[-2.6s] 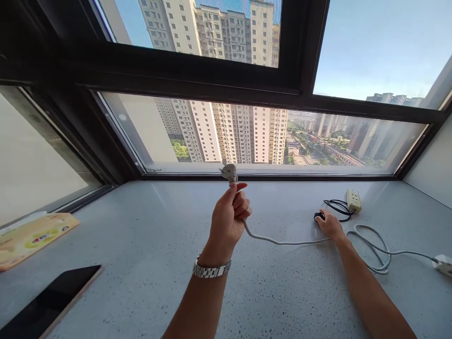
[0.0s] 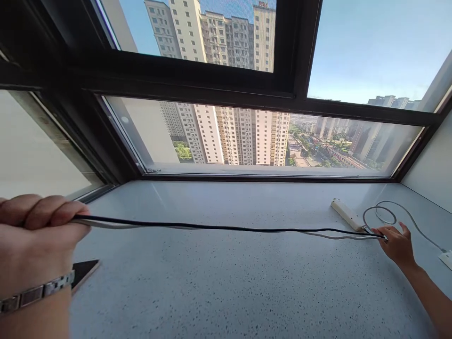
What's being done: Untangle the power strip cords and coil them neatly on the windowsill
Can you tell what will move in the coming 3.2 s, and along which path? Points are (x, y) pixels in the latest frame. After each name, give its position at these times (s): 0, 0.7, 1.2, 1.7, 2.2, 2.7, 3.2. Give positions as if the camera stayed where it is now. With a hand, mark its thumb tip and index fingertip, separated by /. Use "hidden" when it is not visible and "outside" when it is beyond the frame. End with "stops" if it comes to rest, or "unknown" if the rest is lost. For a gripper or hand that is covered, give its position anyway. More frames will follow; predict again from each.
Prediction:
cream power strip with black cord: (347, 215) (359, 222) (358, 221) (355, 224) (341, 231) (345, 223) (338, 222)
white power strip with grey cord: (447, 260) outside (444, 258) outside outside outside outside
right hand: (375, 230)/(375, 234) (388, 258)/(382, 245) (323, 245)/(317, 230) (322, 238)/(314, 242) (242, 268)/(237, 249) (238, 250)/(238, 240) (308, 276)/(304, 290)

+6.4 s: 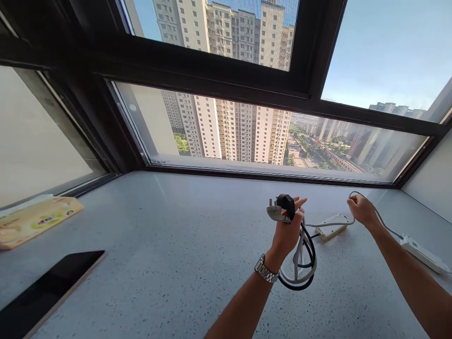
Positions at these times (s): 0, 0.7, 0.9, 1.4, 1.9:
cream power strip with black cord: (332, 227) (306, 243) (309, 247) (308, 248) (306, 249)
white power strip with grey cord: (425, 255) (333, 235) (331, 234) (324, 224) (307, 220)
left hand: (301, 210)/(308, 201) (302, 214)/(308, 208) (308, 221)/(311, 218) (316, 244)/(313, 228) (323, 257)/(316, 226)
right hand: (349, 201)/(349, 205) (420, 331)/outside (383, 243)/(372, 246) (342, 234)/(340, 236) (314, 234)/(305, 228)

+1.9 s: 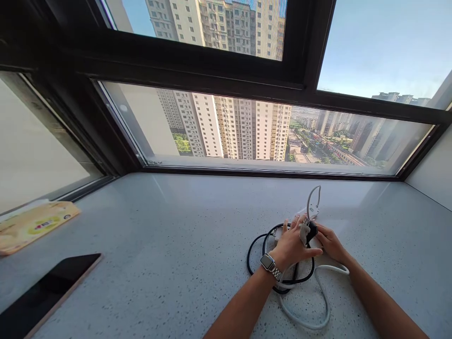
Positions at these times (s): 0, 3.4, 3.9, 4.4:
cream power strip with black cord: (304, 247) (164, 209) stops
white power strip with grey cord: (305, 217) (184, 190) stops
right hand: (312, 230)/(304, 225) (329, 216)/(326, 228) stops

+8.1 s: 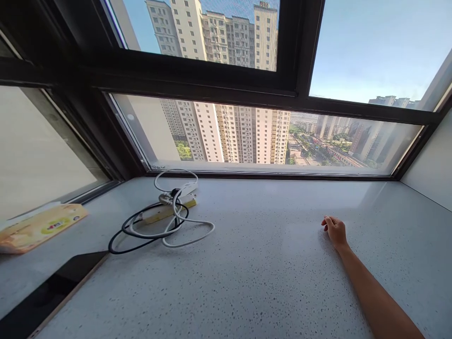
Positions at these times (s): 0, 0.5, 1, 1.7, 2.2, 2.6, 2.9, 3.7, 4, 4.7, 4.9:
cream power strip with black cord: (167, 210) (167, 210) (167, 210) (167, 210) (198, 214) (207, 222) stops
white power strip with grey cord: (184, 192) (184, 192) (184, 192) (186, 192) (186, 192) (198, 195) stops
right hand: (324, 213)/(323, 226) (323, 214)/(322, 227) (322, 215)/(321, 227) (323, 216)/(321, 228) (320, 218)/(319, 229) (296, 227)/(295, 232) (267, 230)/(274, 224) (267, 237)/(266, 225) (264, 226)/(263, 216) (271, 213)/(273, 224) (278, 216)/(279, 225)

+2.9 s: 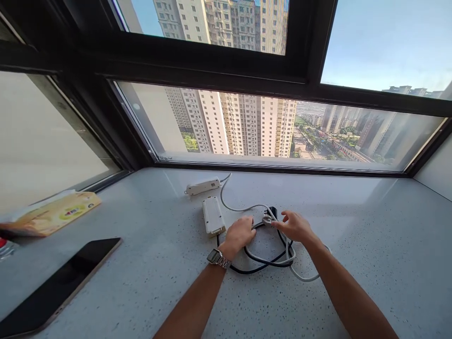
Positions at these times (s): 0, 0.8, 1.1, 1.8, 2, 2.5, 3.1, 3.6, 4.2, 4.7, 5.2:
left hand: (254, 230)/(254, 228) (260, 208)/(259, 217) (265, 213)/(265, 218) (265, 209)/(265, 205) (264, 208)/(265, 204) (245, 198)/(241, 196) (237, 197)/(234, 199) (246, 191)/(240, 206) (294, 270)/(290, 260) (274, 236)/(283, 229) (269, 211)/(255, 206)
right hand: (273, 223)/(279, 217) (273, 230)/(272, 219) (270, 220)/(269, 210) (278, 208)/(279, 218) (284, 211)/(285, 219) (286, 216)/(292, 222) (286, 216)/(293, 223) (301, 210)/(301, 213) (306, 194)/(298, 201) (309, 189)/(305, 197) (317, 197)/(325, 214)

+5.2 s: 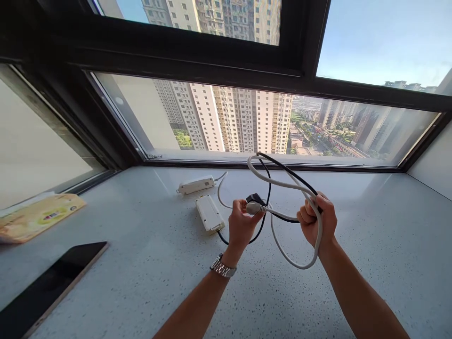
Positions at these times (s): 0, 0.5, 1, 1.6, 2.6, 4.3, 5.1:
cream power strip with black cord: (209, 213) (210, 213) (209, 214) (209, 215) (200, 229) (426, 233) (424, 233)
white power strip with grey cord: (196, 186) (197, 186) (198, 185) (198, 185) (231, 235) (383, 184) (382, 187)
left hand: (264, 209)/(249, 205) (276, 223)/(270, 204) (291, 237)/(282, 239) (288, 239)/(279, 246) (165, 104)/(182, 138) (241, 235)/(248, 250) (250, 233)/(247, 250)
right hand: (312, 195)/(320, 212) (318, 186)/(324, 204) (325, 184)/(331, 196) (379, 185)/(385, 213) (267, 201)/(265, 199) unknown

